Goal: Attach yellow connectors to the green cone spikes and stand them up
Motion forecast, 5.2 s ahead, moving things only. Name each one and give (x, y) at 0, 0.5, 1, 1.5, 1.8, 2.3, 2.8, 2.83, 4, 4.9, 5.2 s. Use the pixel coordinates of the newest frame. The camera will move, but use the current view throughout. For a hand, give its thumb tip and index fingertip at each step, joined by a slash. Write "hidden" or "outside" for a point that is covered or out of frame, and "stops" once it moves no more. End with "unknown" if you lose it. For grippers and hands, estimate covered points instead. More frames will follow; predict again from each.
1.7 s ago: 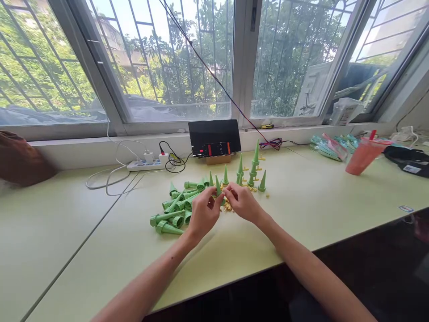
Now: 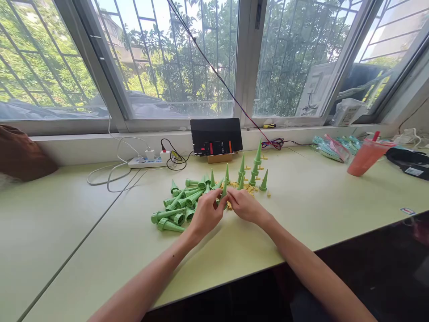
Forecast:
green cone spike: (225, 191) (224, 191) (224, 191) (225, 192) (222, 188) (216, 185) (217, 186) (217, 186) (217, 184) (218, 184) (220, 185)
left hand: (227, 197)/(224, 203) (227, 197)/(224, 203) (227, 197)/(224, 204) (228, 198)/(223, 206) (226, 195)/(222, 201) (223, 190)/(220, 195) (223, 191)/(220, 196) (223, 191)/(220, 196) (223, 190)/(221, 194) (223, 190)/(222, 191) (223, 191)/(223, 189)
right hand: (228, 194)/(233, 202) (227, 194)/(232, 203) (228, 195)/(231, 203) (228, 196)/(233, 203) (227, 191)/(229, 199) (223, 192)/(224, 196) (224, 192)/(233, 202) stops

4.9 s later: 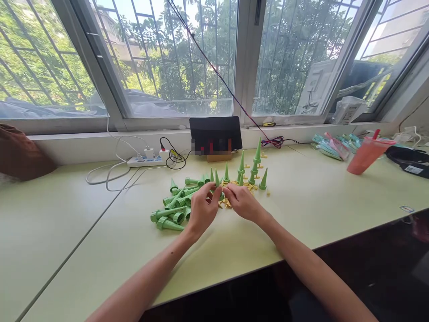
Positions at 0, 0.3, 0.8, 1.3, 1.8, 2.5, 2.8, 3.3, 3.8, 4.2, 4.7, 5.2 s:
green cone spike: (217, 182) (220, 183) (220, 186) (219, 189) (222, 190) (224, 194) (225, 194) (226, 196) (226, 196) (227, 196) (224, 191) (224, 188)
left hand: (222, 189)/(221, 190) (222, 189)/(223, 188) (212, 181)/(214, 195) (215, 182)/(217, 205) (221, 187)/(219, 200) (224, 190)/(219, 199) (225, 191)/(222, 197) (227, 192)/(222, 199) (228, 193)/(222, 200) (228, 193)/(222, 200) (231, 198)/(223, 201) (228, 195)/(223, 198)
right hand: (224, 189)/(231, 200) (225, 188)/(233, 200) (227, 186)/(234, 197) (225, 187)/(233, 198) (227, 186)/(232, 197) (228, 184)/(233, 197) (229, 183)/(234, 196) (230, 183)/(235, 197) (229, 183)/(235, 196) (229, 182)/(235, 197) (228, 185)/(235, 198) (231, 181)/(235, 200)

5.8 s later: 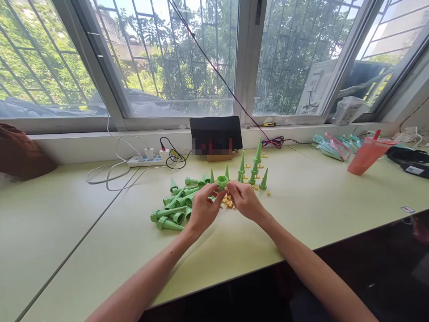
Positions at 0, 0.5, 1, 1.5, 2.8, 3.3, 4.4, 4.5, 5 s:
left hand: (226, 191)/(224, 194) (226, 192)/(223, 191) (229, 192)/(224, 196) (219, 183)/(224, 198) (216, 181)/(225, 197) (216, 181)/(226, 195) (228, 193)/(223, 199) (228, 195)/(226, 196) (222, 187)/(219, 189)

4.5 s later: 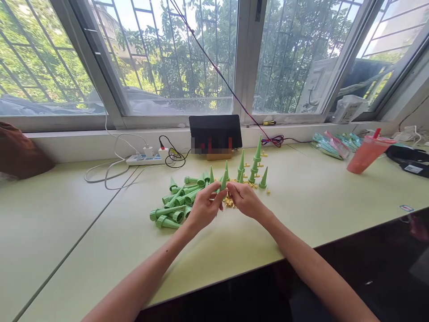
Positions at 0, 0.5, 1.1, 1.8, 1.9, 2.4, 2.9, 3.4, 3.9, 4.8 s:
green cone spike: (223, 183) (226, 184) (225, 191) (224, 185) (225, 184) (222, 188) (226, 192) (224, 186) (226, 186) (228, 196)
left hand: (228, 193)/(225, 195) (222, 185)/(219, 187) (224, 186)/(222, 202) (229, 194)/(227, 192) (230, 194)/(228, 192) (219, 180)/(226, 206) (224, 187)/(223, 200) (227, 193)/(228, 194) (226, 193)/(230, 183) (225, 190)/(224, 201)

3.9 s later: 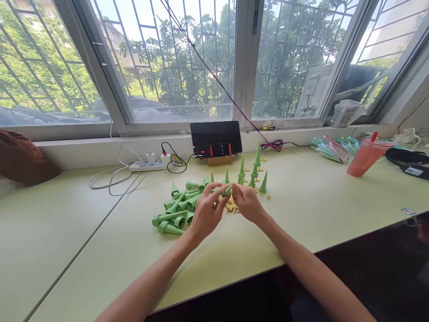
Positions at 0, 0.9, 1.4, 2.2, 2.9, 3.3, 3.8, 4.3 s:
green cone spike: (227, 191) (229, 201) (226, 196) (228, 202) (224, 203) (220, 205) stops
left hand: (227, 198)/(231, 188) (226, 195)/(226, 206) (226, 199)/(229, 197) (229, 194)/(227, 207) (227, 192)/(229, 204) (227, 192)/(230, 203) (227, 192)/(229, 194) (224, 196)/(220, 187)
right hand: (233, 184)/(236, 199) (231, 186)/(236, 201) (229, 186)/(236, 203) (230, 187)/(237, 201) (227, 188)/(234, 203) (226, 191)/(231, 206) (225, 193)/(232, 206) (234, 184)/(238, 195)

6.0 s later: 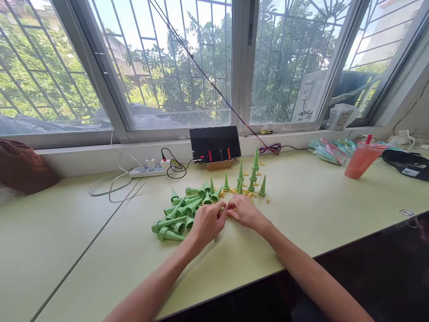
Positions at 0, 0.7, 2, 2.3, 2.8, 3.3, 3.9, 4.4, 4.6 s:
left hand: (226, 209)/(228, 212) (227, 209)/(226, 214) (223, 205)/(227, 203) (221, 205)/(227, 201) stops
right hand: (229, 210)/(229, 215) (230, 209)/(231, 215) (226, 202)/(226, 207) (225, 201)/(229, 209) (224, 202)/(225, 208) (224, 202)/(224, 207) (225, 202)/(226, 209) stops

